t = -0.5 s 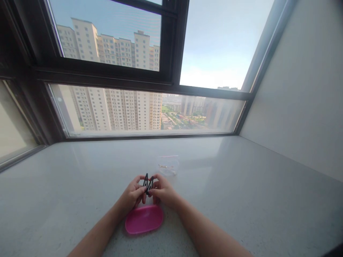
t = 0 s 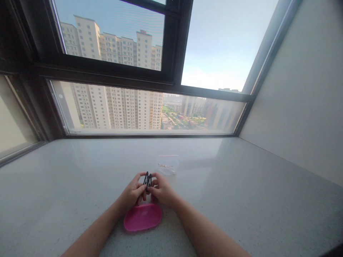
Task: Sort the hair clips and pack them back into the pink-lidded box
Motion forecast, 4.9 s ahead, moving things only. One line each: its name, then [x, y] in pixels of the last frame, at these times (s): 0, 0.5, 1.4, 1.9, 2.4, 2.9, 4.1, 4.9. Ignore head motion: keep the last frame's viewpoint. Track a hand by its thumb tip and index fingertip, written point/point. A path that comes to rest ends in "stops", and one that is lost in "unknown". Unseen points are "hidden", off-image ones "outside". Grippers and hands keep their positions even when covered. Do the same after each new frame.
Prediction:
left hand: [148, 184]/[148, 176] [148, 185]/[147, 179] [148, 184]/[147, 183] [145, 181]/[145, 185] [146, 183]/[147, 187] [146, 182]/[147, 188] [146, 182]/[146, 188] [146, 182]/[146, 184]
right hand: [146, 188]/[149, 179] [149, 187]/[152, 179] [150, 186]/[150, 182] [150, 186]/[150, 185] [151, 184]/[151, 176] [150, 187]/[153, 169] [149, 192]/[148, 171] [150, 191]/[149, 171]

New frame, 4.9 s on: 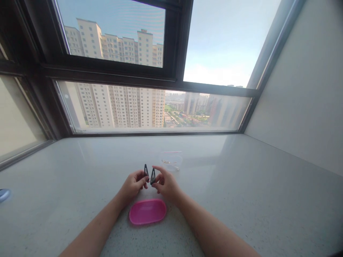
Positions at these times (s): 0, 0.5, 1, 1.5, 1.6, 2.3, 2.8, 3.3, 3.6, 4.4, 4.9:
left hand: [149, 177]/[150, 179] [151, 180]/[150, 175] [149, 178]/[148, 173] stops
right hand: [153, 186]/[153, 167] [153, 184]/[153, 167] [155, 179]/[153, 168] [153, 183]/[153, 167] stops

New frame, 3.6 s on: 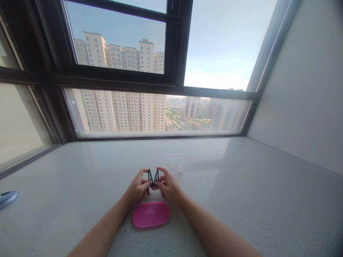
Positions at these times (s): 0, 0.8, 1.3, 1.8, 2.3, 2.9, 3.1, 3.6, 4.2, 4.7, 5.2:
right hand: [157, 184]/[157, 169] [158, 184]/[156, 170] [157, 185]/[156, 170] [158, 185]/[156, 170] [157, 183]/[156, 170] [157, 183]/[155, 172] [157, 185]/[156, 171] [157, 186]/[157, 171] [160, 179]/[159, 179] [164, 179]/[161, 174] [162, 182]/[161, 176]

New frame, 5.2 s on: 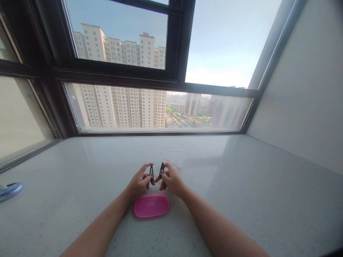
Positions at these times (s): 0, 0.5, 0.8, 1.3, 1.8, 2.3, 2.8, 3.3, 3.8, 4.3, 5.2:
right hand: [162, 176]/[161, 170] [161, 177]/[160, 171] [161, 177]/[159, 173] [162, 176]/[159, 171] [161, 177]/[159, 172] [160, 176]/[158, 173] [158, 174]/[159, 173] [160, 173]/[159, 172] [159, 174]/[158, 171] [160, 177]/[159, 163] [158, 180]/[157, 163]

